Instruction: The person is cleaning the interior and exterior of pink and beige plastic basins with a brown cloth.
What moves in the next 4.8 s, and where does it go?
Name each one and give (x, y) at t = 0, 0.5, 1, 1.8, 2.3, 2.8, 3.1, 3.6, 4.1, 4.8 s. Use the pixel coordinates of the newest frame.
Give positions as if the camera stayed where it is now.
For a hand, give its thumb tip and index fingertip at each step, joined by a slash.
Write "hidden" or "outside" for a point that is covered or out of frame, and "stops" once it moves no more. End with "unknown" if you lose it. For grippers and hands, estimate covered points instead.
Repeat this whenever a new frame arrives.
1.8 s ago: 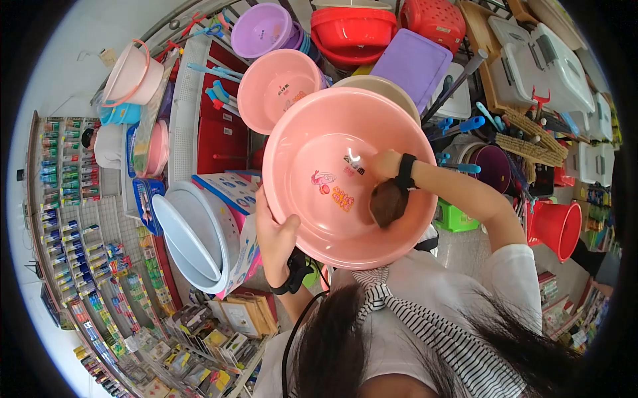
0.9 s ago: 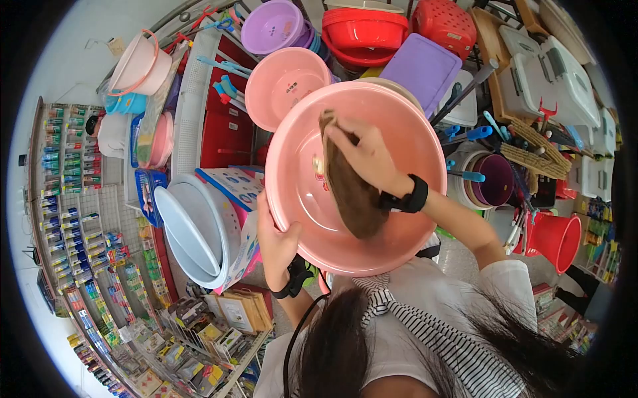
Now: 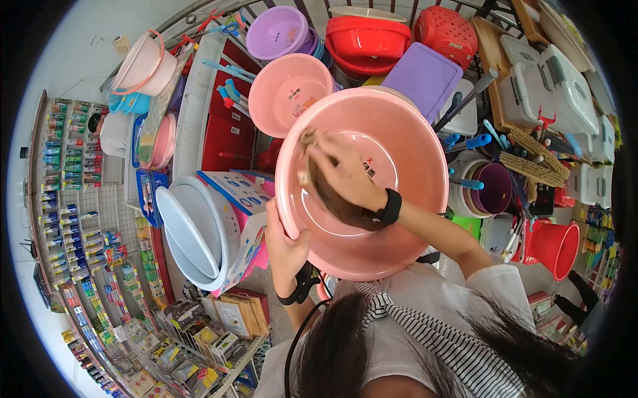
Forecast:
pink plastic basin: (360, 183) (356, 182) (357, 178) (352, 173) (349, 173) (345, 172) (345, 171) (316, 92) (330, 152) (330, 152)
brown cloth: (333, 193) (335, 190) (327, 195) (347, 162) (355, 153) (362, 142) (371, 139) (360, 107) (339, 173) (329, 173)
left hand: (304, 230)/(287, 191) (301, 234)/(285, 195) (302, 226)/(286, 191) (301, 222)/(283, 189) (299, 222)/(285, 187) (297, 223)/(281, 189) (297, 222)/(281, 188) (289, 194)/(272, 186) (290, 197)/(284, 200) (299, 204)/(290, 222)
right hand: (315, 148)/(311, 137) (317, 144)/(312, 134) (306, 177)/(299, 171) (315, 116)/(309, 97) (322, 107)/(315, 92) (342, 92)/(341, 75) (345, 93)/(345, 75) (356, 110)/(351, 95) (339, 183)/(322, 165) (332, 190)/(314, 169)

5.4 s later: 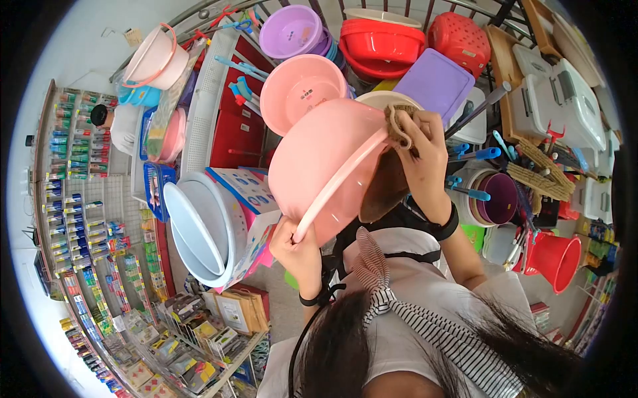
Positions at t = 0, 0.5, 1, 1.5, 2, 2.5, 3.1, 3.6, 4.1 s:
pink plastic basin: (337, 164) (351, 171) (347, 167) (343, 162) (340, 170) (337, 170) (335, 166) (338, 173) (342, 169)
brown cloth: (390, 169) (367, 188) (373, 183) (352, 193) (383, 158) (388, 170) (389, 154) (382, 172) (367, 173)
left hand: (305, 220)/(295, 239) (339, 204)/(331, 208) (328, 212)/(323, 224) (332, 209)/(325, 220) (323, 209)/(315, 223) (314, 215)/(306, 226) (313, 212)/(307, 222) (318, 209)/(314, 217) (308, 215)/(302, 225)
right hand: (394, 141)/(390, 117) (360, 202)/(349, 186) (357, 198)/(344, 178) (356, 201)/(341, 187) (384, 166)/(376, 146) (392, 157)/(388, 135) (387, 157)/(386, 137) (373, 183)/(366, 164) (364, 188)/(351, 168)

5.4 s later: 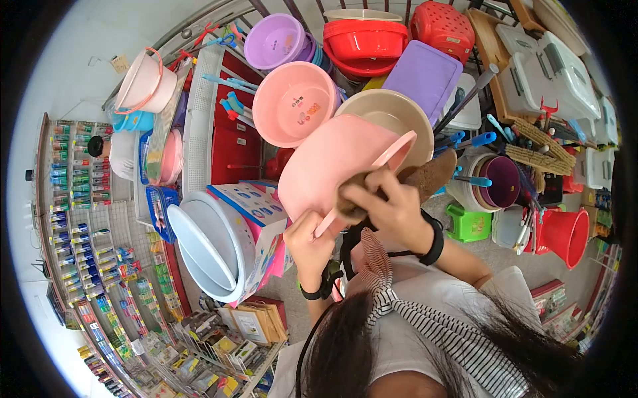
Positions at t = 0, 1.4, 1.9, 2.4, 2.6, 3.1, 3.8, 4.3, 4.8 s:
pink plastic basin: (339, 169) (325, 175) (327, 155) (321, 161) (312, 157) (338, 156) (325, 162) (326, 164) (345, 164)
brown cloth: (364, 194) (370, 185) (384, 185) (347, 236) (353, 225) (342, 176) (333, 209) (359, 185) (362, 180)
left hand: (321, 221)/(315, 231) (297, 216)/(297, 222) (314, 202)/(271, 196) (319, 201)/(289, 181) (307, 210)/(281, 192) (334, 219)/(307, 186) (307, 226)/(298, 192) (331, 218)/(303, 195) (340, 221)/(315, 196)
right hand: (361, 205)/(346, 191) (368, 197)/(362, 179) (377, 191)/(382, 168) (344, 246)/(337, 219) (343, 246)/(335, 219) (345, 197)/(338, 159) (338, 216)/(324, 193) (361, 200)/(347, 173) (350, 206)/(335, 184)

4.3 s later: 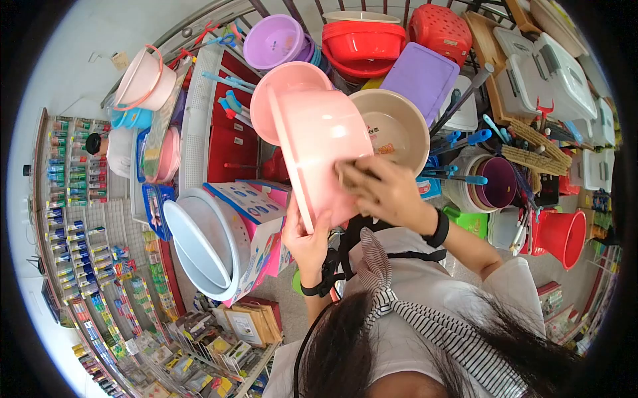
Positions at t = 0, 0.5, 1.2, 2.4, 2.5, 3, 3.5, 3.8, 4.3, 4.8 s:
pink plastic basin: (323, 157) (342, 157) (336, 145) (341, 168) (340, 168) (340, 157) (332, 167) (328, 162) (332, 160) (337, 161)
brown cloth: (355, 177) (359, 171) (362, 166) (373, 189) (386, 175) (375, 149) (364, 171) (365, 161) (377, 127) (382, 125)
left hand: (327, 210)/(300, 188) (337, 214)/(312, 189) (334, 208)/(327, 178) (318, 195)/(313, 186) (316, 195)/(311, 188) (339, 203)/(319, 188) (326, 206)/(309, 196) (315, 206)/(300, 198) (326, 212)/(315, 200) (331, 214)/(320, 203)
right hand: (358, 193)/(344, 165) (347, 197)/(332, 175) (338, 176)/(345, 165) (379, 202)/(361, 186) (383, 177)/(369, 156) (358, 185)/(340, 162) (367, 193)/(344, 181) (376, 169)/(354, 150) (374, 123)/(355, 103) (380, 130)/(363, 110)

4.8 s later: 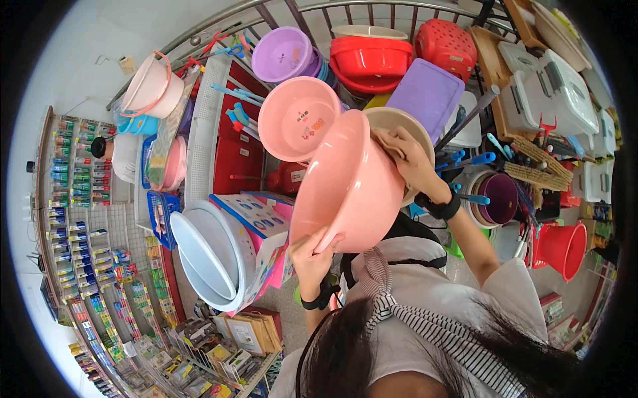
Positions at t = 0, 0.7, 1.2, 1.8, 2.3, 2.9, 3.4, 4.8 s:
pink plastic basin: (347, 184) (344, 186) (346, 159) (349, 169) (361, 172) (339, 177) (341, 184) (351, 170)
brown cloth: (391, 149) (383, 183) (388, 192) (360, 236) (377, 160) (361, 204) (372, 178) (357, 231)
left hand: (339, 235)/(329, 224) (336, 232)/(326, 222) (356, 242)/(351, 210) (327, 203)/(334, 190) (334, 217)/(341, 213) (311, 219)/(324, 217) (314, 219)/(322, 211) (345, 227)/(336, 201)
right hand: (388, 154)/(373, 135) (377, 179)/(371, 168) (365, 194)/(374, 191) (360, 249)/(353, 232) (359, 184)/(347, 162) (366, 221)/(341, 216) (384, 184)/(359, 180) (343, 237)/(338, 220)

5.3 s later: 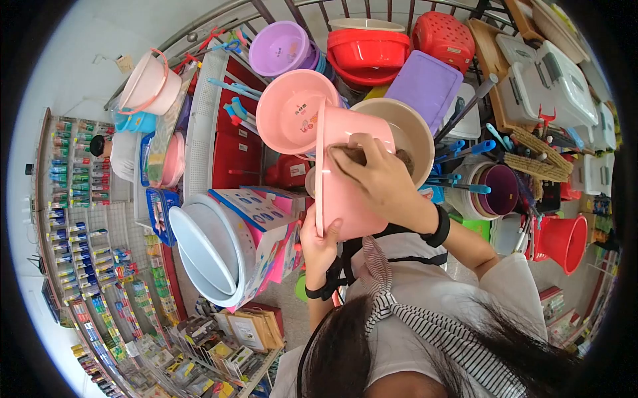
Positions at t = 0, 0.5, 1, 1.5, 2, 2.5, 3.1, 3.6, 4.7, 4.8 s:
pink plastic basin: (354, 169) (338, 165) (333, 164) (348, 162) (344, 155) (356, 161) (347, 171) (350, 176) (343, 163) (343, 169)
brown cloth: (355, 157) (355, 156) (368, 179) (373, 170) (363, 206) (369, 174) (367, 193) (390, 161) (358, 216) (366, 198)
left hand: (340, 217)/(325, 202) (331, 214)/(318, 201) (325, 218)/(312, 207) (344, 221)/(335, 208) (351, 215)/(348, 202) (355, 224)/(347, 204) (340, 225)/(329, 209) (337, 228)/(326, 213) (353, 222)/(333, 189) (347, 217)/(326, 191)
right hand: (353, 176)/(338, 152) (359, 171)/(337, 157) (374, 195)/(349, 187) (362, 168)/(352, 148) (346, 211)/(345, 195) (365, 188)/(350, 166) (368, 212)/(345, 206) (392, 171)/(374, 156) (349, 223)/(342, 208) (357, 218)/(346, 204)

